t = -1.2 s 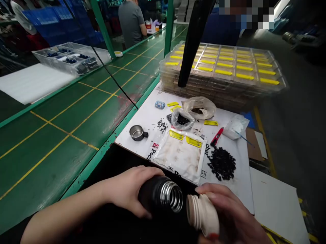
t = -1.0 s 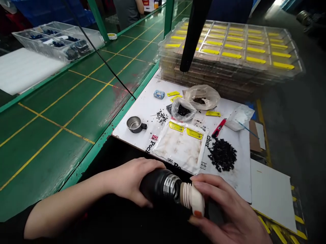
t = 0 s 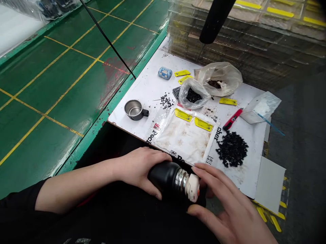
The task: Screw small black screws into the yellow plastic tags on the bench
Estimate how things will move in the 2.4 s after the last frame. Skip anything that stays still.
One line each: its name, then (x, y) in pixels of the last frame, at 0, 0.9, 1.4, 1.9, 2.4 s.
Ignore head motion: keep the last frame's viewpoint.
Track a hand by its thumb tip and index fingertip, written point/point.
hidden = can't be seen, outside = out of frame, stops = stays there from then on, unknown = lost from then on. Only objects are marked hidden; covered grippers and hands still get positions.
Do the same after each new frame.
black thermos bottle: (167, 177) (168, 177) (169, 176) (168, 178) (152, 184)
cream thermos stopper: (193, 188) (192, 187) (192, 185) (192, 188) (172, 196)
left hand: (162, 203)/(173, 165) (163, 199)/(173, 165) (166, 201)/(173, 165) (163, 201)/(176, 166) (137, 217)/(162, 173)
right hand: (195, 199)/(193, 176) (198, 190)/(192, 180) (190, 195)/(192, 174) (190, 198)/(194, 176) (174, 195)/(159, 175)

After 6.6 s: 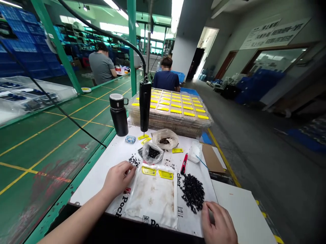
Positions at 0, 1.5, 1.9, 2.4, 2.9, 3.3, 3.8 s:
left hand: (135, 167)/(131, 173) (141, 143)/(139, 142) (140, 144)/(140, 143) (140, 142)/(140, 143) stops
right hand: (204, 205)/(205, 203) (200, 113)/(204, 115) (194, 119)/(198, 117) (195, 112)/(200, 113) (180, 115)/(184, 113) (180, 113)/(185, 113) (167, 110)/(171, 108)

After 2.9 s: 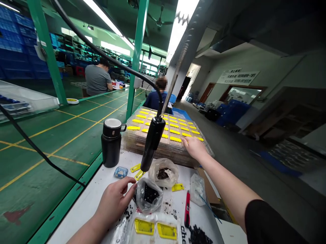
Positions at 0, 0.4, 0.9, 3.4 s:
right hand: (180, 143)/(183, 141) (180, 142)/(185, 141) (167, 138)/(170, 135) unknown

